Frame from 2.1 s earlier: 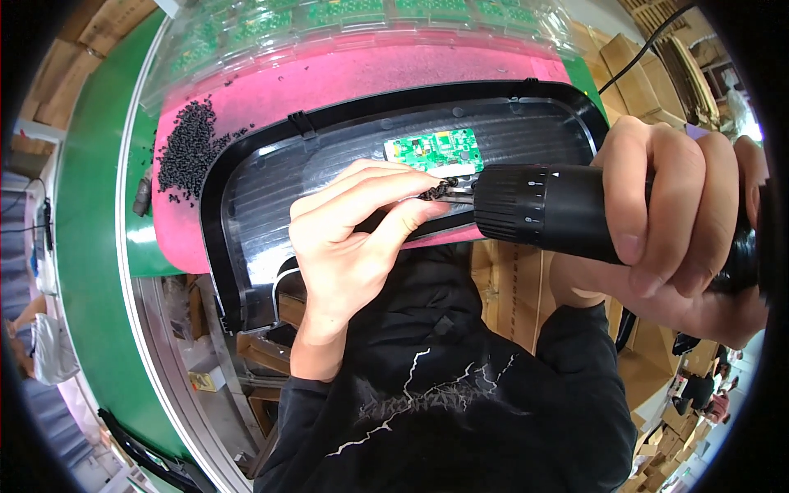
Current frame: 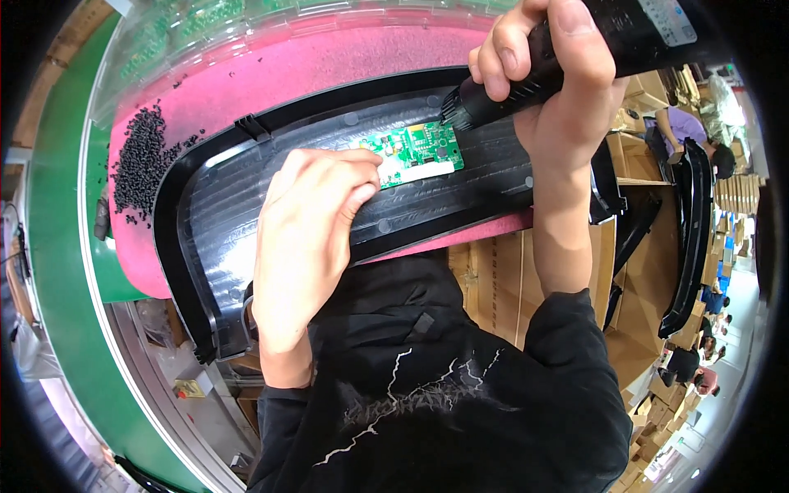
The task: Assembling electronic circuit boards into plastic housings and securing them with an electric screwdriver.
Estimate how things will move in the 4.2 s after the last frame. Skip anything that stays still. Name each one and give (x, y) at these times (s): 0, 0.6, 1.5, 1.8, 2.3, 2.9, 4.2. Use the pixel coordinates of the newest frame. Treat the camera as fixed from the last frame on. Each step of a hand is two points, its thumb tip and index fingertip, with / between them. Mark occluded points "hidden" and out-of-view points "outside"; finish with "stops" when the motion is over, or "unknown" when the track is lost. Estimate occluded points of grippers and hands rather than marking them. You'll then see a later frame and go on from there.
black electric screwdriver: (573, 59) (580, 87) (518, 128) (542, 170) (598, 198) (588, 174) (569, 205)
left hand: (367, 181)/(357, 177) (364, 189)/(366, 179) (354, 183)/(344, 168) (367, 203)/(357, 183) (365, 198)/(360, 178) (389, 208)/(390, 186) (384, 210)/(382, 190)
right hand: outside/(524, 9) (675, 92)/(576, 1) (743, 220)/(662, 22) (743, 310)/(712, 76) (730, 341)/(736, 175) (729, 217)/(687, 127) (708, 348)/(700, 182)

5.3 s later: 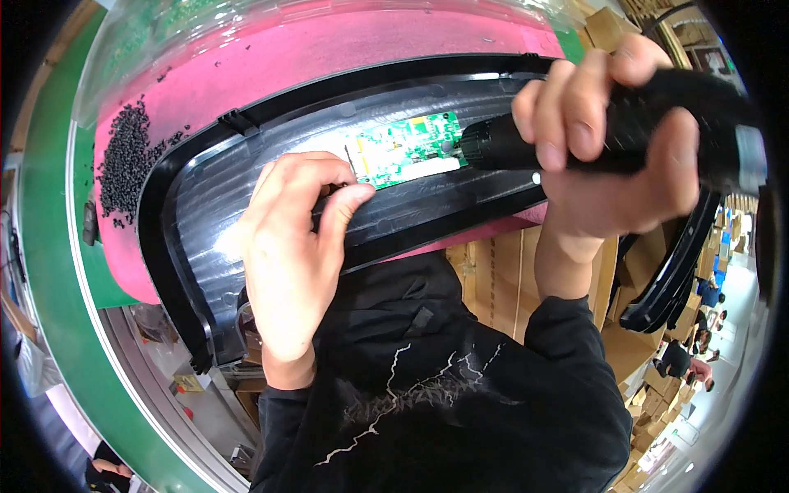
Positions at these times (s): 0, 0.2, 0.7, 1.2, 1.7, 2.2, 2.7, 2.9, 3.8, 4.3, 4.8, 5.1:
black electric screwdriver: (604, 133) (566, 186) (540, 233) (543, 258) (543, 250) (399, 92) (241, 94) (265, 104) (473, 304) (233, 402) (183, 396) (447, 384)
left hand: (355, 190)/(336, 182) (376, 214)/(356, 196) (379, 219)/(365, 204) (383, 222)/(367, 200) (354, 192)/(343, 183) (347, 186)/(337, 179) (346, 181)/(339, 176) (329, 175)/(324, 173) (349, 192)/(345, 182) (323, 167)/(320, 173) (341, 179)/(328, 177) (358, 195)/(348, 187)
right hand: (706, 173)/(626, 63) (723, 261)/(698, 126) (718, 331)/(717, 157) (714, 379)/(746, 227) (691, 413)/(720, 327) outside outside outside/(315, 15) (689, 386)/(672, 213) (633, 349)/(402, 86) (586, 249)/(339, 45) (721, 388)/(706, 238)

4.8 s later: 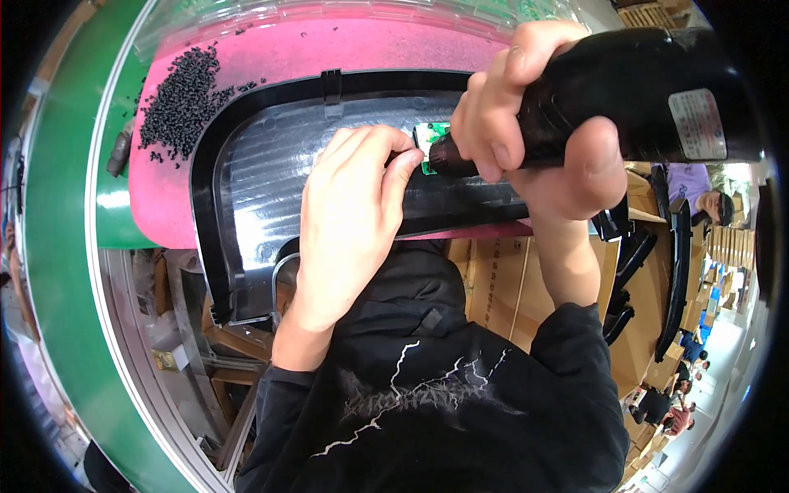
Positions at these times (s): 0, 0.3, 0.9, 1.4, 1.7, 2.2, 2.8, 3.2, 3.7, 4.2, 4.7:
black electric screwdriver: (579, 111) (611, 160) (634, 147) (621, 135) (615, 133) (584, 97) (555, 57) stops
black plastic housing: (419, 175) (419, 175) (419, 175) (419, 175) (419, 175) (419, 175) (475, 156) (489, 201) (432, 144) (12, 249) hidden
green circuit board: (434, 138) (434, 138) (434, 138) (434, 138) (434, 138) (434, 138) (499, 148) (494, 197) (444, 138) hidden (35, 368)
left hand: (412, 158)/(401, 154) (425, 173)/(420, 164) (433, 189)/(430, 148) (425, 191)/(428, 156) (424, 194)/(427, 157) (148, 337)/(172, 328) (245, 259)/(251, 265) (254, 299)/(254, 275) (186, 335)/(225, 263) (77, 334)/(72, 294) (86, 275)/(94, 245)
right hand: (637, 159)/(511, 46) (724, 283)/(673, 126) (702, 167)/(651, 98) (682, 124)/(630, 77) (673, 142)/(615, 83) (634, 53)/(601, 41) unknown

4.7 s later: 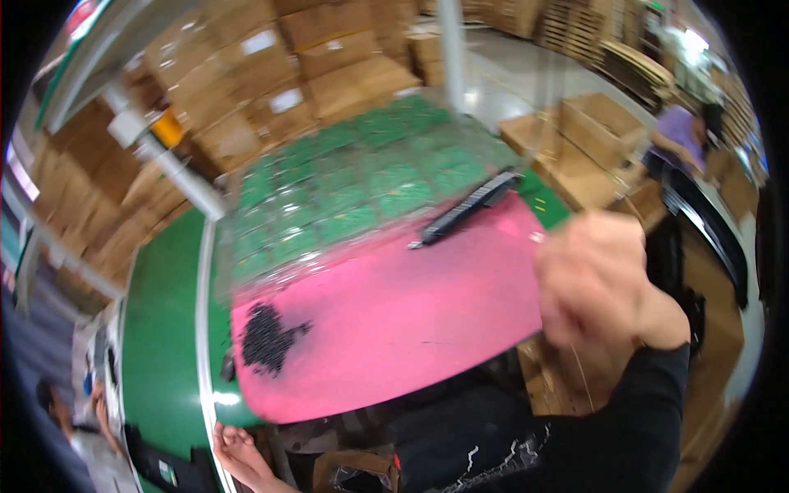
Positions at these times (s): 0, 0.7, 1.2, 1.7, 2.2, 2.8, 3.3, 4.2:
black plastic housing: (709, 228) (704, 225) (552, 249) (402, 324) (411, 321) (426, 325) stops
green circuit board: hidden hidden hidden hidden (305, 151) (334, 301) (441, 335) (432, 309)
left hand: (209, 441)/(213, 424) (338, 362)/(345, 357) (350, 374)/(349, 354) (320, 406)/(303, 395) (315, 401)/(300, 397) (340, 416)/(301, 392) (434, 377)/(407, 332) (420, 349)/(400, 312)
right hand: (549, 281)/(558, 282) (694, 241)/(699, 229) (589, 294)/(584, 285) (329, 212)/(313, 196) (307, 174)/(288, 146) (361, 335)/(329, 234) (482, 346)/(465, 292) (469, 314)/(457, 280)

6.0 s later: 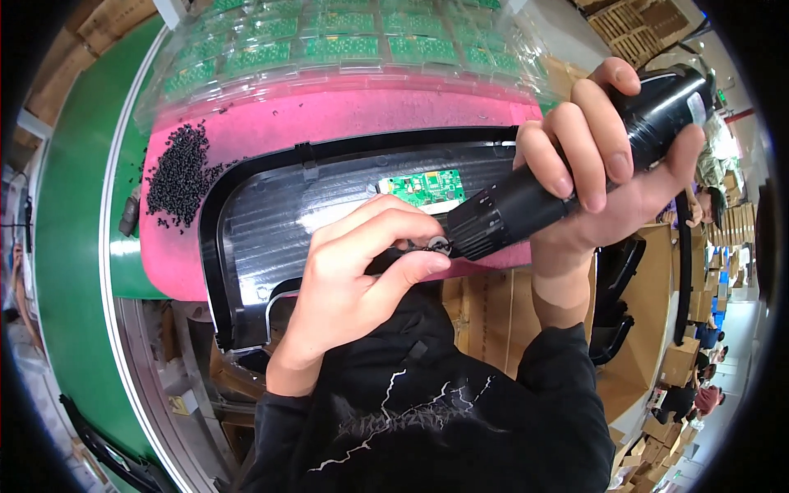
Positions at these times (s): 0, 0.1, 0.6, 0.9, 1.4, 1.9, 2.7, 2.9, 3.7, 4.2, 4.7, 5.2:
black electric screwdriver: (579, 166) (588, 179) (601, 240) (601, 245) (602, 187) (567, 108) (594, 117) (653, 178) (702, 218) (546, 108) (472, 76) (517, 163)
left hand: (437, 254)/(434, 230) (430, 255)/(428, 241) (425, 239)/(422, 226) (427, 244)/(424, 230) (403, 212)/(393, 204) (399, 221)/(391, 213) (395, 224)/(387, 217) (402, 230)/(396, 221) (400, 260)/(400, 237) (350, 209)/(347, 210) (357, 225)/(361, 213) (375, 233)/(370, 225)
right hand: (699, 137)/(627, 68) (705, 171)/(633, 96) (710, 318)/(705, 215) (698, 338)/(701, 221) (700, 272)/(646, 143) (577, 93)/(522, 74) (562, 117)/(525, 89) (688, 232)/(606, 142) (656, 343)/(604, 199) (534, 126)/(468, 75) (406, 96)/(397, 77) (646, 178)/(519, 101)

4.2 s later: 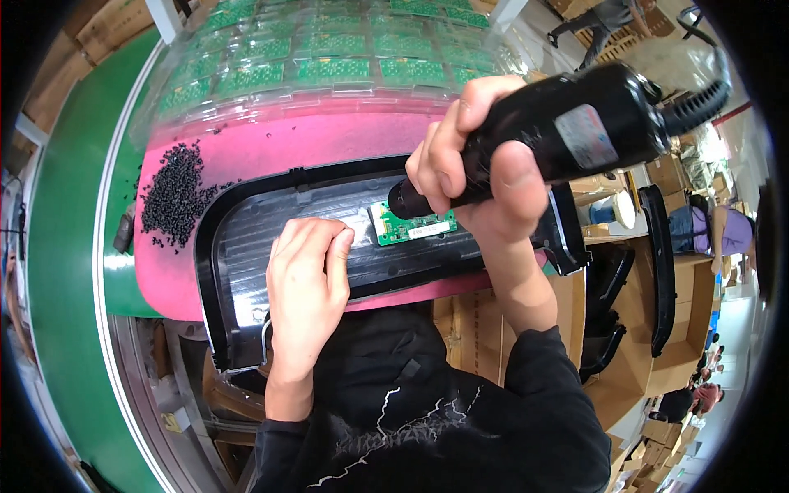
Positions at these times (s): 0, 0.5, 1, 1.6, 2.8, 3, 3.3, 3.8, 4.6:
black electric screwdriver: (530, 138) (459, 105) (511, 191) (504, 194) (517, 243) (523, 249) (553, 246) (567, 199) (564, 174)
left hand: (343, 232)/(340, 233) (350, 247)/(353, 236) (367, 254)/(362, 247) (358, 246)/(353, 255) (373, 264)/(362, 255) (374, 273)/(367, 260) (385, 272)/(374, 243) (372, 267)/(366, 237) (377, 269)/(373, 246)
right hand: (518, 158)/(457, 106) (398, 127)/(389, 106) (626, 200)/(505, 133) (537, 227)/(451, 156) (598, 349)/(527, 220) (606, 348)/(536, 229) (644, 327)/(593, 215) (597, 214)/(541, 154) (561, 186)/(514, 141)

